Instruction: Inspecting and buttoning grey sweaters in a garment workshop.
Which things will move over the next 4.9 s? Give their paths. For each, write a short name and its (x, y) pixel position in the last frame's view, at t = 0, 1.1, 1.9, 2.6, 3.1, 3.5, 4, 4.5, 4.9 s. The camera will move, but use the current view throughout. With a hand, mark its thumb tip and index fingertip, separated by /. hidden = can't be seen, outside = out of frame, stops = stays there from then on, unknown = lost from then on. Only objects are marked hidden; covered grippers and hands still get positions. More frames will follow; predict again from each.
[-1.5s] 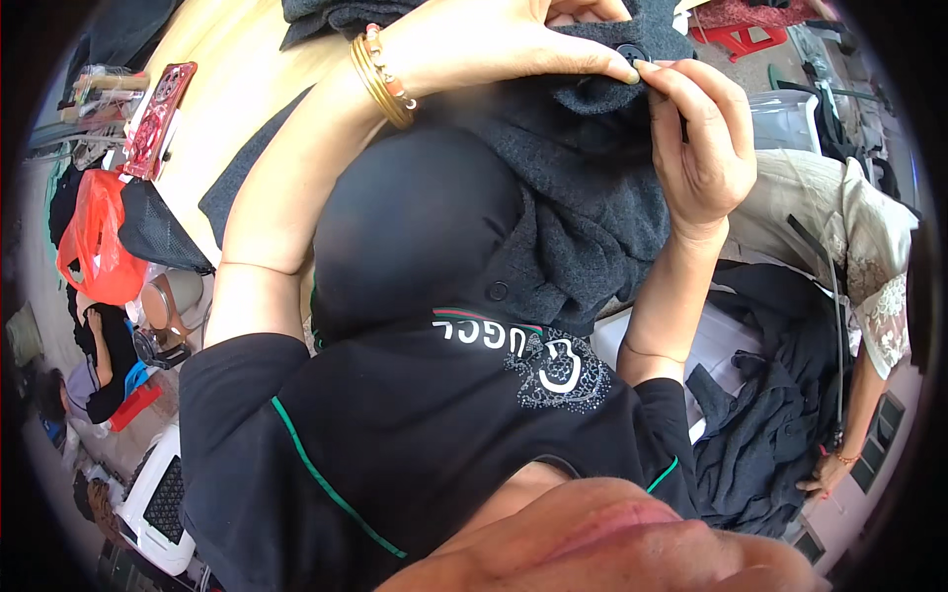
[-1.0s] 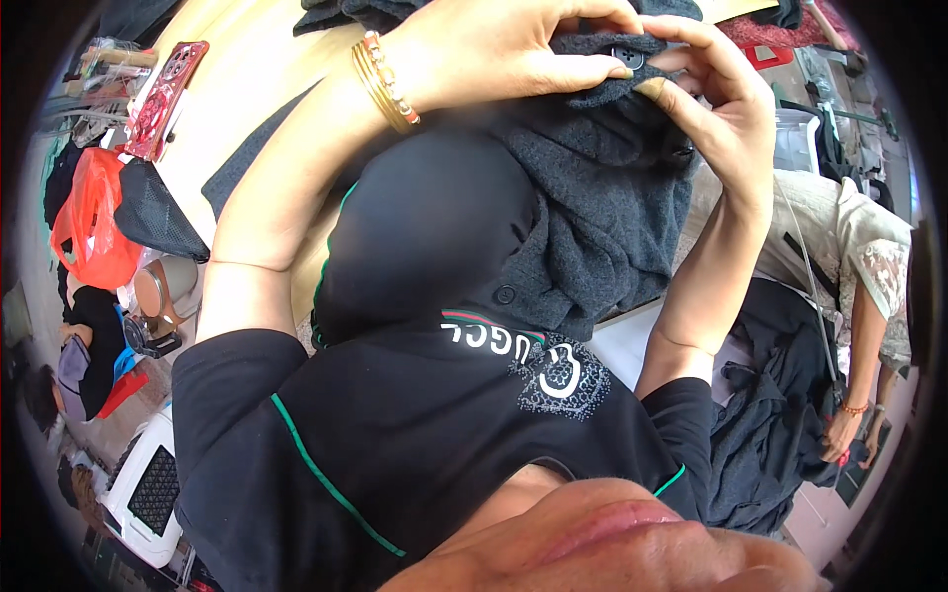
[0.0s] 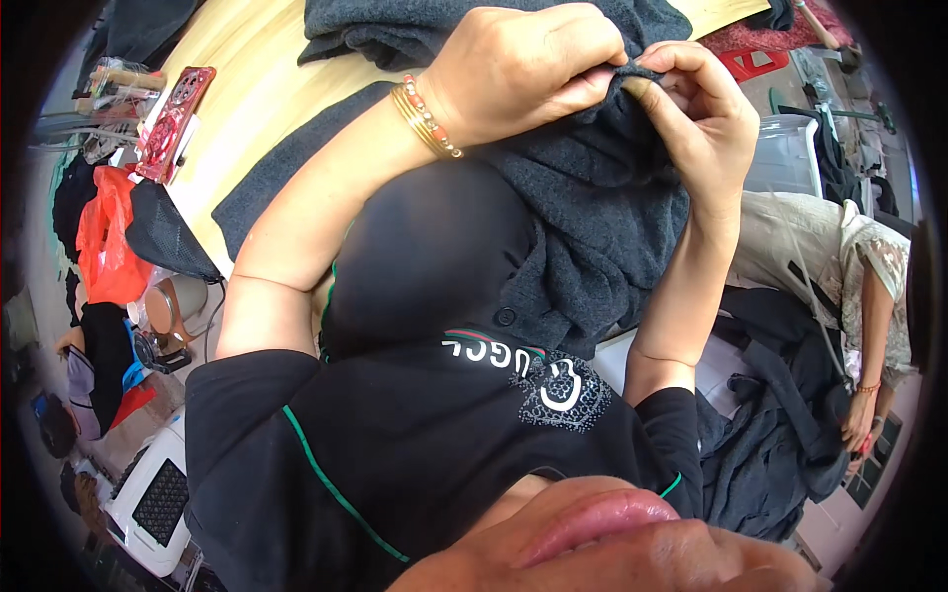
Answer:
grey buttoned sweater: (592, 141) (584, 81) (666, 60) (643, 37) (623, 26) (590, 28) (535, 17) (610, 46) (600, 32)
left hand: (602, 67)/(606, 47) outside/(489, 3) (687, 150)/(664, 146) (669, 146)/(659, 139) (659, 171)/(663, 130) (670, 164)/(664, 131) (666, 163)/(678, 136) (649, 166)/(661, 141) (638, 174)/(649, 152)
right hand: (628, 77)/(640, 50) (758, 194)/(766, 176) (660, 194)/(682, 183) (666, 190)/(679, 173) (666, 177)/(682, 159) (671, 176)/(681, 154) (662, 177)/(695, 134) unknown

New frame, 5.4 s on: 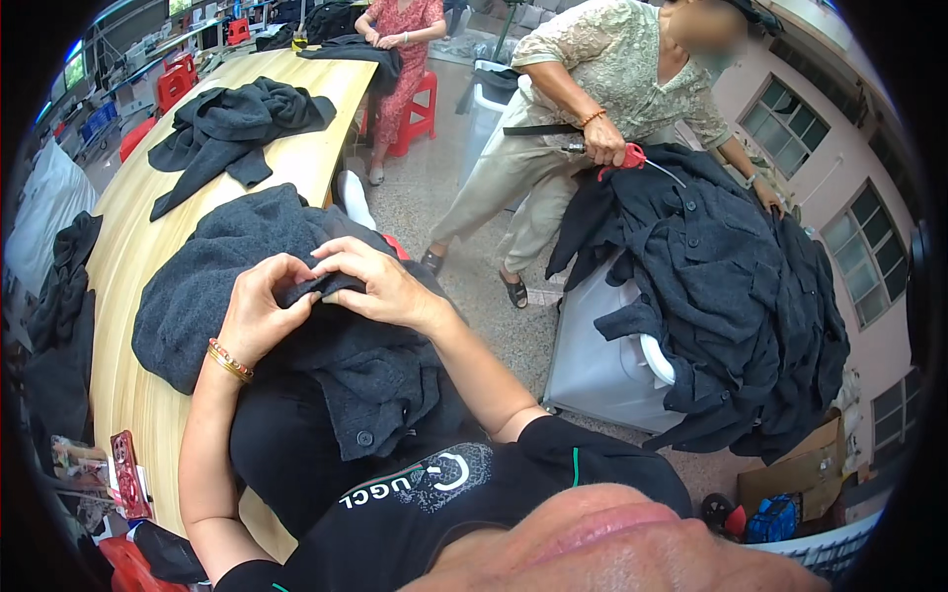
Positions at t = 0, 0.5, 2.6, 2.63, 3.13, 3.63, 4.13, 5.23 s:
grey buttoned sweater: (252, 249) (236, 248) (248, 247) (245, 246) (303, 321) (299, 327) (297, 317) (267, 268)
left hand: (310, 298)/(304, 278) (306, 283)/(301, 266) (296, 281)/(296, 265) (296, 280)/(296, 264) (296, 271)/(295, 251) (285, 273)/(286, 256) (278, 265)/(277, 250) (193, 317)/(198, 311)
right hand: (332, 306)/(320, 273) (329, 290)/(308, 255) (317, 281)/(312, 253) (317, 280)/(312, 252) (326, 268)/(319, 238) (322, 270)/(314, 236) (313, 263)/(311, 231) (408, 262)/(396, 236)

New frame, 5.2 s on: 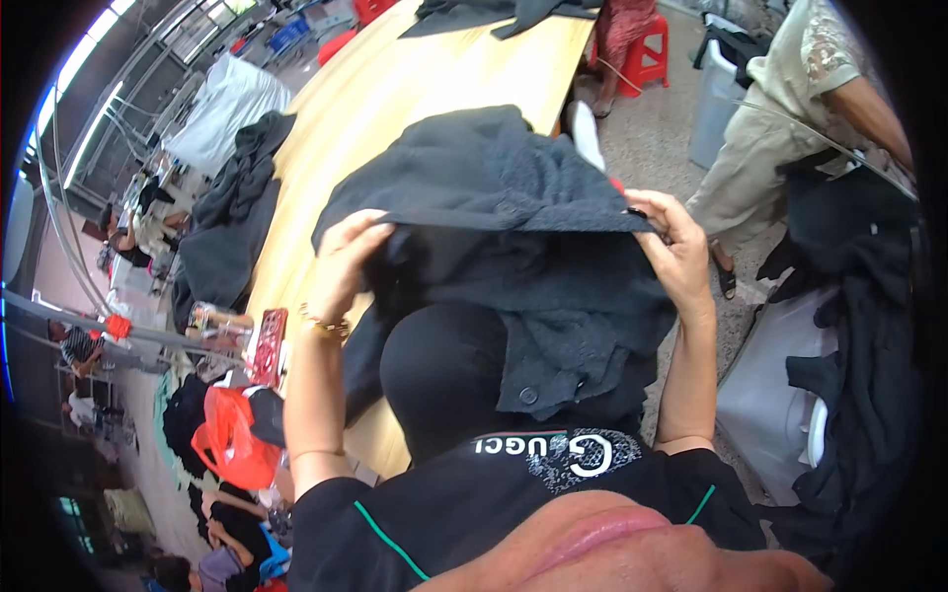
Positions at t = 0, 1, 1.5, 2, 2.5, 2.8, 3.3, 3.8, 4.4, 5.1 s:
grey buttoned sweater: (481, 192) (417, 209) (409, 218) (439, 178) (439, 176) (425, 196) (414, 201) (411, 201) (468, 203) (417, 222)
left hand: (386, 226)/(392, 220) (562, 188)/(559, 201) (560, 208)/(552, 182) (542, 222)/(543, 192) (534, 218)/(542, 192) (535, 224)/(545, 204) (535, 215)/(540, 201) (534, 206)/(530, 198) (468, 263)/(466, 252) (570, 231)/(566, 225)
right hand: (640, 227)/(634, 194) (576, 219)/(559, 198) (578, 211)/(567, 194) (563, 226)/(562, 182) (558, 217)/(558, 186) (562, 225)/(563, 198) (560, 216)/(561, 195) (560, 212)/(563, 191) (630, 240)/(620, 221) (584, 307)/(569, 303)

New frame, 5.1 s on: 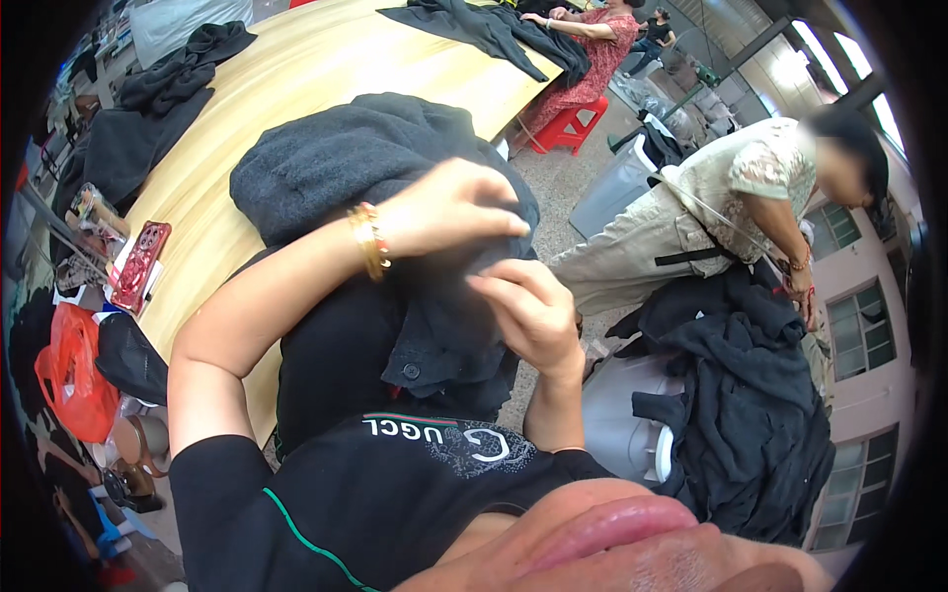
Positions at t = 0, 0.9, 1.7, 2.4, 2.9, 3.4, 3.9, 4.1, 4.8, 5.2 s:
grey buttoned sweater: (378, 170) (391, 162) (367, 177) (371, 177) (379, 171) (360, 195) (436, 254) (436, 232) (449, 166) (406, 271)
left hand: (512, 223)/(505, 220) (479, 255)/(475, 222) (481, 248)/(482, 219) (477, 248)/(480, 229) (473, 256)/(472, 243) (473, 241)/(476, 226) (454, 218)/(463, 202) (413, 143)/(406, 127) unknown
right hand: (494, 293)/(489, 283) (492, 255)/(490, 235) (494, 256)/(506, 227) (491, 254)/(503, 230) (493, 262)/(500, 240) (497, 244)/(504, 226) (476, 260)/(482, 247) (455, 300)/(459, 293) unknown

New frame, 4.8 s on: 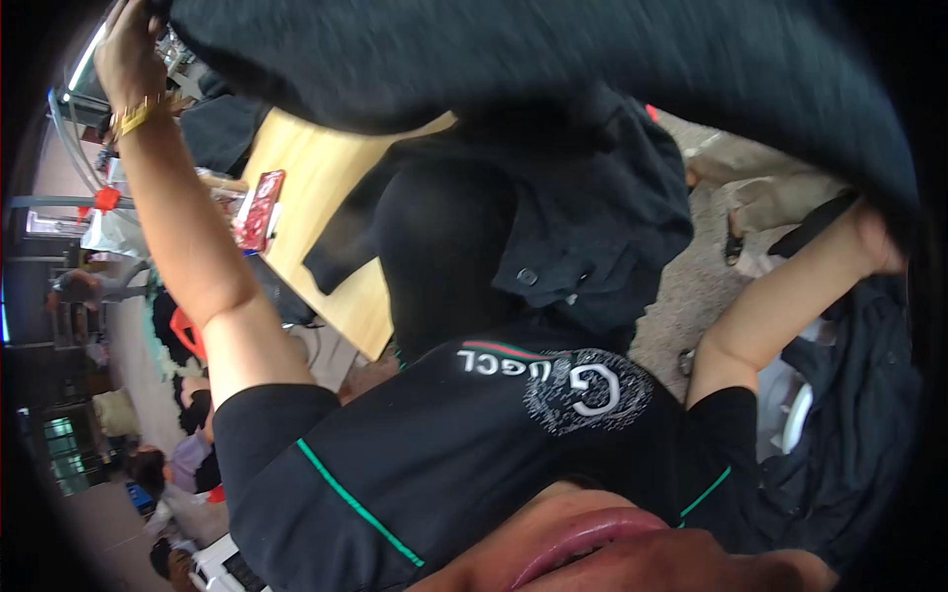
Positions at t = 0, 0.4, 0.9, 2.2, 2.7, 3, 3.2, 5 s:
grey buttoned sweater: (548, 52) (446, 210) stops
grey buttoned sweater: outside outside outside outside outside (567, 40) (567, 80) (552, 29)

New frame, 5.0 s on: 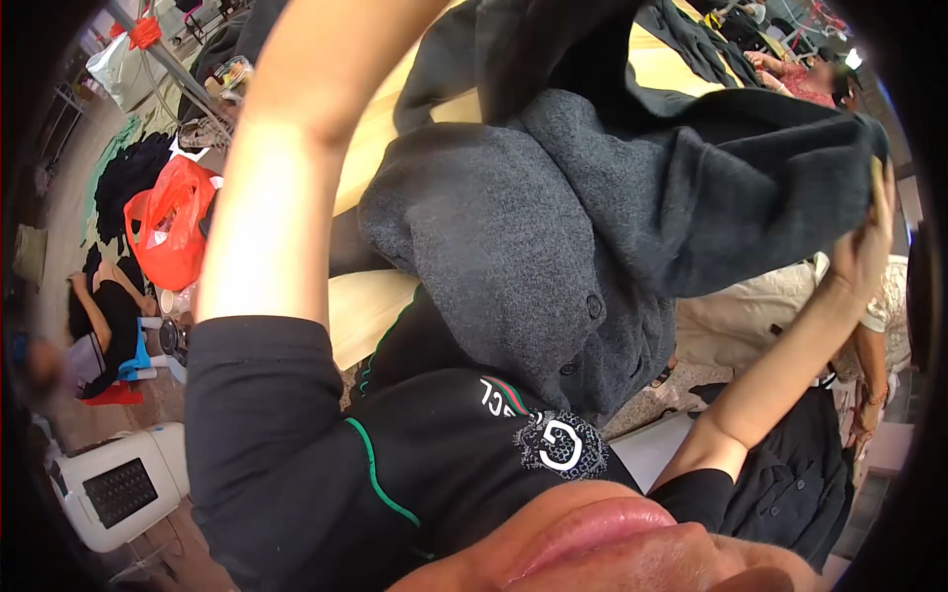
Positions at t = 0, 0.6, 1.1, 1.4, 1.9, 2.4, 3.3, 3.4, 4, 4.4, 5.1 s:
grey buttoned sweater: (667, 170) (640, 186) (630, 177) (618, 166) (569, 152) (544, 127) (527, 133) (522, 132) (540, 125) (558, 115) (630, 213)
right hand: (875, 174)/(869, 147) (587, 220)/(579, 195) (590, 218)/(580, 190) (592, 218)/(581, 190) (607, 210)/(609, 189) (673, 218)/(674, 199) (687, 198)/(696, 171) (692, 197)/(703, 169) (663, 215)/(675, 200) (653, 202)/(663, 188) (677, 276)/(681, 255)

